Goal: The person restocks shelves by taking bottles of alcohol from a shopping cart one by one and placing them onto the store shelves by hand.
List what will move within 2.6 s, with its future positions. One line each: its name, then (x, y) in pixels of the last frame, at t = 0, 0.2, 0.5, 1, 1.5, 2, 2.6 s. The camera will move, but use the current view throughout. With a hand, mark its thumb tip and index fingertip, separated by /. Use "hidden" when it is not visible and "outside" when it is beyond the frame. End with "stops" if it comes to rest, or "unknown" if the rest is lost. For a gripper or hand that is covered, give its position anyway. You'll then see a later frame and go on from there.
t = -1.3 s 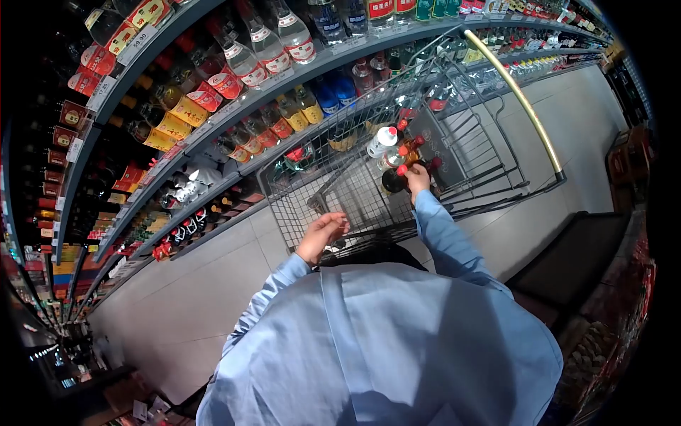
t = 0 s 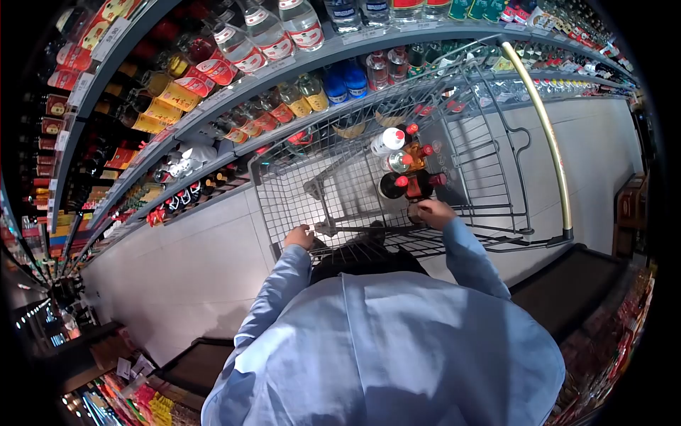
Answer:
wire shopping cart with yellow handle: (396, 170) (392, 171) (382, 179) (358, 195) (321, 208) (294, 219) (283, 222)
left hand: (312, 233)/(307, 228) (300, 247)/(293, 242) (299, 255)/(286, 246) (282, 262)/(272, 253) (251, 271)/(252, 265) (233, 275)/(233, 272) (225, 277)/(225, 273)
right hand: (417, 211)/(419, 209) (418, 235)/(419, 230) (409, 242)/(416, 235) (390, 252)/(400, 247) (353, 266)/(366, 261) (323, 277)/(335, 275) (310, 280)/(322, 276)

